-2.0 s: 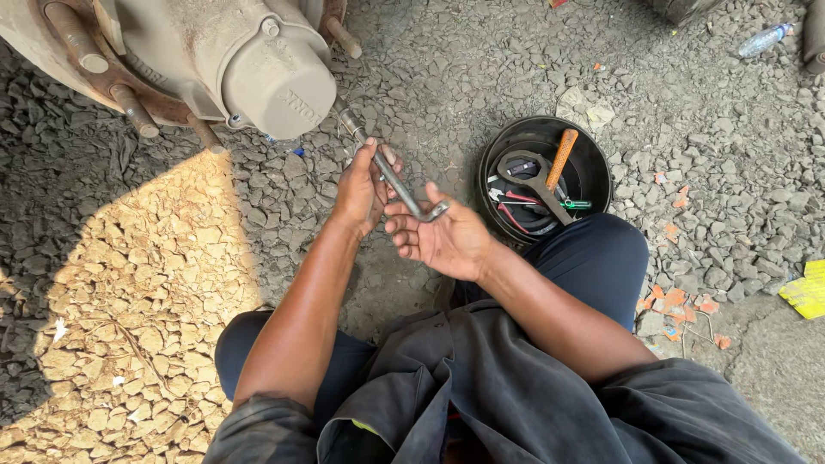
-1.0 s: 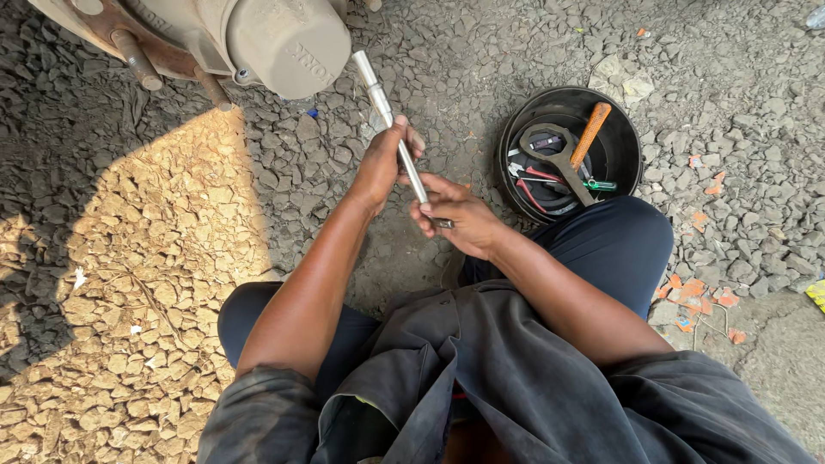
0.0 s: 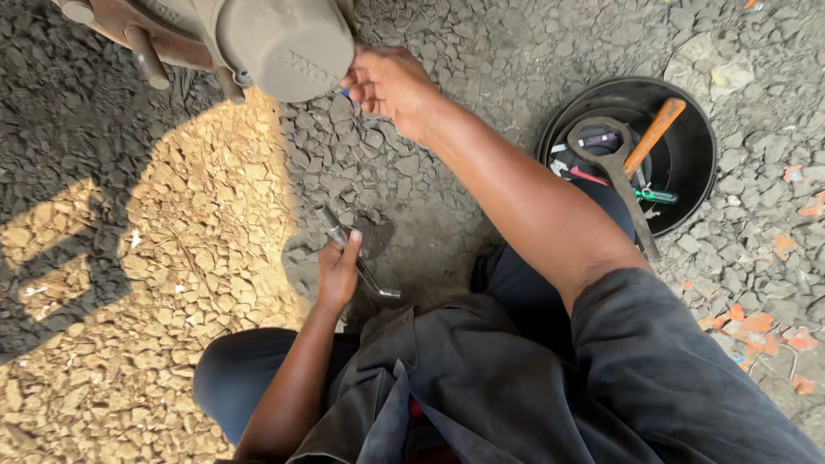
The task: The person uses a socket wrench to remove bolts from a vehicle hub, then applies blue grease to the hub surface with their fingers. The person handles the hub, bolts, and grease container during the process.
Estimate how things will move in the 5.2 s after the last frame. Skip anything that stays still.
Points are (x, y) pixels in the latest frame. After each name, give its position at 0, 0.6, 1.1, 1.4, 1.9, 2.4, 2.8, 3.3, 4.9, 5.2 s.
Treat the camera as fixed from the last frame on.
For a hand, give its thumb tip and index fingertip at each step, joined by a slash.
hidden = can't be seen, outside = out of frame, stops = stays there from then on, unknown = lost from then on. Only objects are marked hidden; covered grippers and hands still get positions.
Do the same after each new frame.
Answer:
left hand: (355, 234)/(355, 256) (367, 231)/(366, 244) (364, 227)/(363, 246) (364, 227)/(362, 248) (368, 231)/(362, 253) (373, 233)/(365, 254) (373, 232)/(365, 253) (373, 232)/(365, 251) (325, 229)/(330, 237) (355, 237)/(357, 251)
right hand: (350, 51)/(345, 75) (349, 48)/(340, 64) (352, 61)/(353, 61) (351, 63)/(348, 47) (350, 64)/(345, 60) (360, 63)/(358, 57) (370, 61)/(366, 51) (359, 56)/(356, 47) outside (752, 356)/(739, 348)

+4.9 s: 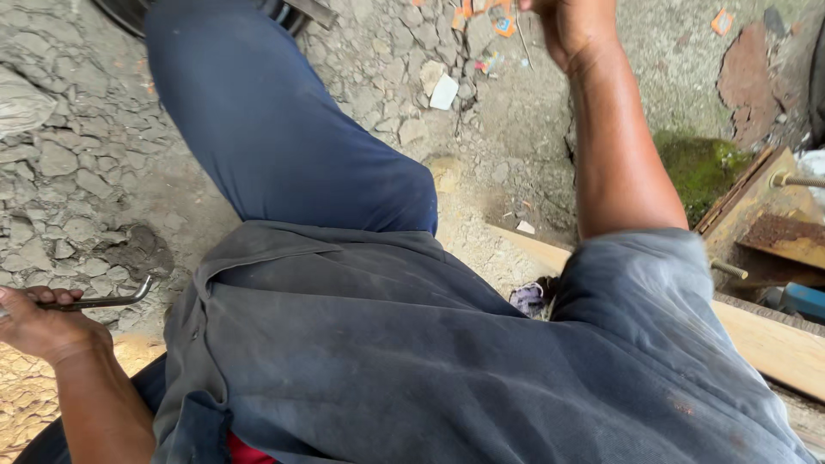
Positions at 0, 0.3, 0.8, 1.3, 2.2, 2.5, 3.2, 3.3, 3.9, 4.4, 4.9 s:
L-shaped metal socket wrench: (71, 304) (96, 298) (117, 286) outside outside outside hidden hidden outside hidden hidden
left hand: (1, 298)/(27, 300) (69, 274)/(92, 286) (70, 271)/(99, 284) outside unknown
right hand: outside (505, 131)/(496, 131) (507, 107)/(507, 113) (152, 149)/(108, 75) outside outside outside outside outside outside outside

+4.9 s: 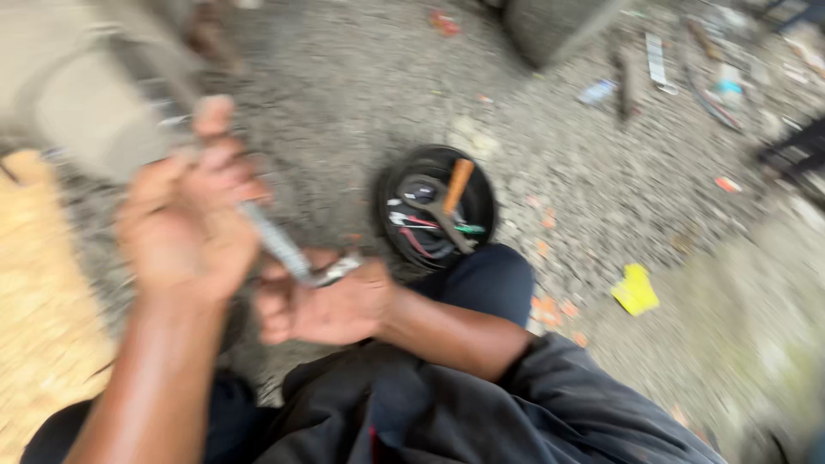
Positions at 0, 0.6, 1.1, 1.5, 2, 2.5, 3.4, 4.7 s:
L-shaped metal socket wrench: (232, 193) (228, 195) (226, 191) (246, 216) (253, 215) (250, 224) (221, 195) (230, 223)
left hand: (168, 157)/(214, 127) (245, 192)/(254, 194) (229, 211)/(251, 147) (202, 173)/(246, 170) (208, 208)/(250, 154) (216, 180)/(265, 172) (188, 174)/(218, 159) (211, 186)/(238, 159)
right hand: (357, 267)/(278, 285) (290, 229)/(305, 223) (310, 239)/(261, 267) (305, 253)/(267, 271) (309, 237)/(244, 248) (291, 237)/(243, 268) (291, 234)/(212, 250) (285, 267)/(252, 276)

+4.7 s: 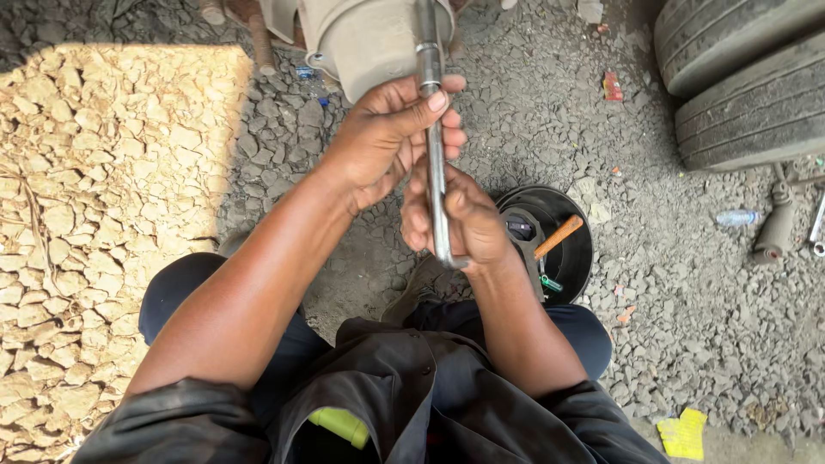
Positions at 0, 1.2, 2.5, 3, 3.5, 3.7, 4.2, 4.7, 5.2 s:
L-shaped metal socket wrench: (434, 135) (349, 159) (352, 150) (347, 122) (358, 123) (357, 138) stops
left hand: (443, 97)/(464, 85) (337, 74)/(371, 109) (345, 77)/(383, 114) (338, 53)/(364, 66) (350, 59)/(374, 73) (350, 68)/(379, 95) (351, 75)/(387, 107) stops
right hand: (462, 194)/(421, 189) (403, 2)/outside (411, 3)/outside outside outside outside (415, 11)/(420, 9) (417, 23)/(416, 12) (420, 18)/(428, 7)

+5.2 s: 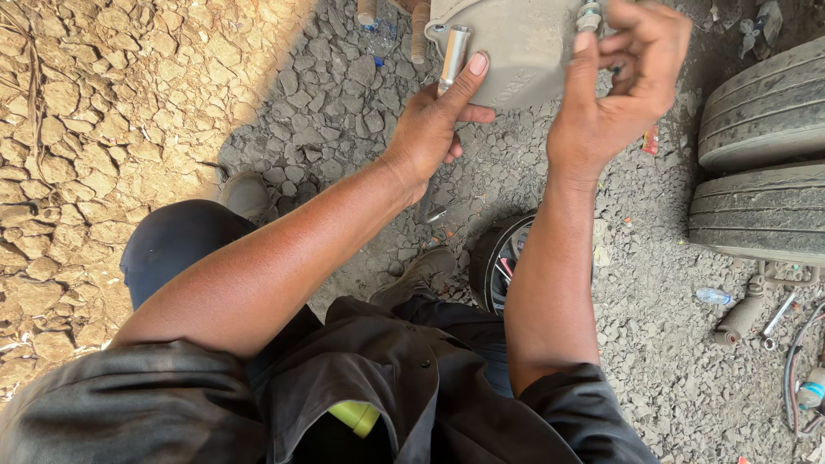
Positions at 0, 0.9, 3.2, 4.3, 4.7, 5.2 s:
L-shaped metal socket wrench: (440, 122) (421, 120) (408, 155) (576, 267) (519, 242) (442, 210)
grey metal hub cap: (513, 52) (513, 52) hidden (522, 85) (493, 140) (444, 179)
left hand: (478, 62)/(475, 104) (475, 65)/(472, 108) (422, 25)/(388, 22) (493, 80)/(457, 87) (449, 142)/(436, 115) (376, 192)/(383, 154)
right hand: (583, 33)/(602, 25) (583, 24)/(600, 23) (630, 376)/(631, 368) (583, 75)/(509, 55) (514, 153)/(491, 130) (476, 175)/(451, 161)

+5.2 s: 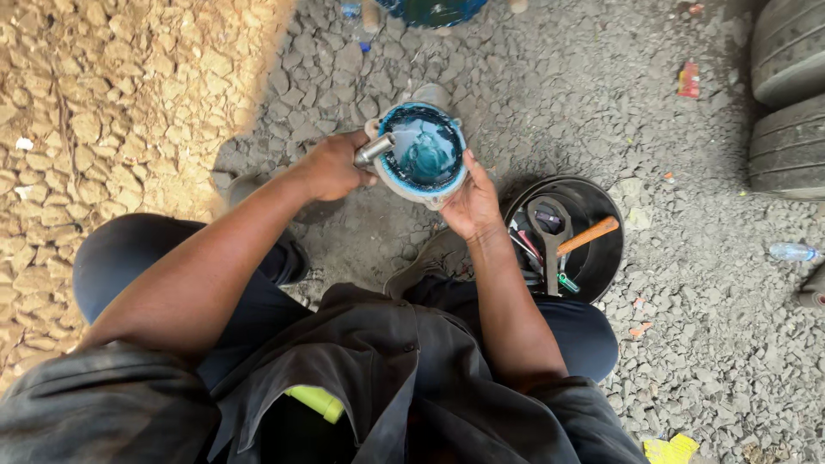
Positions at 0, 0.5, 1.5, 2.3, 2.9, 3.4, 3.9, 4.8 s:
L-shaped metal socket wrench: (361, 157) (292, 94) (335, 113) (545, 209) (582, 205) stops
grey metal hub cap: (420, 152) (398, 196) (381, 126) stops
left hand: (374, 179)/(378, 144) (321, 134)/(314, 107) (351, 152)/(341, 131) (405, 202)/(399, 159) (405, 189)/(397, 145) (353, 88)/(363, 63) (397, 111)/(392, 79) (375, 23)/(351, 12)
right hand: (469, 151)/(445, 142) (429, 202)/(427, 198) (374, 196)/(373, 182) (549, 192)/(524, 193) (392, 241)/(394, 231) (396, 222)/(404, 211) (369, 217)/(377, 204) (445, 143)/(462, 83)

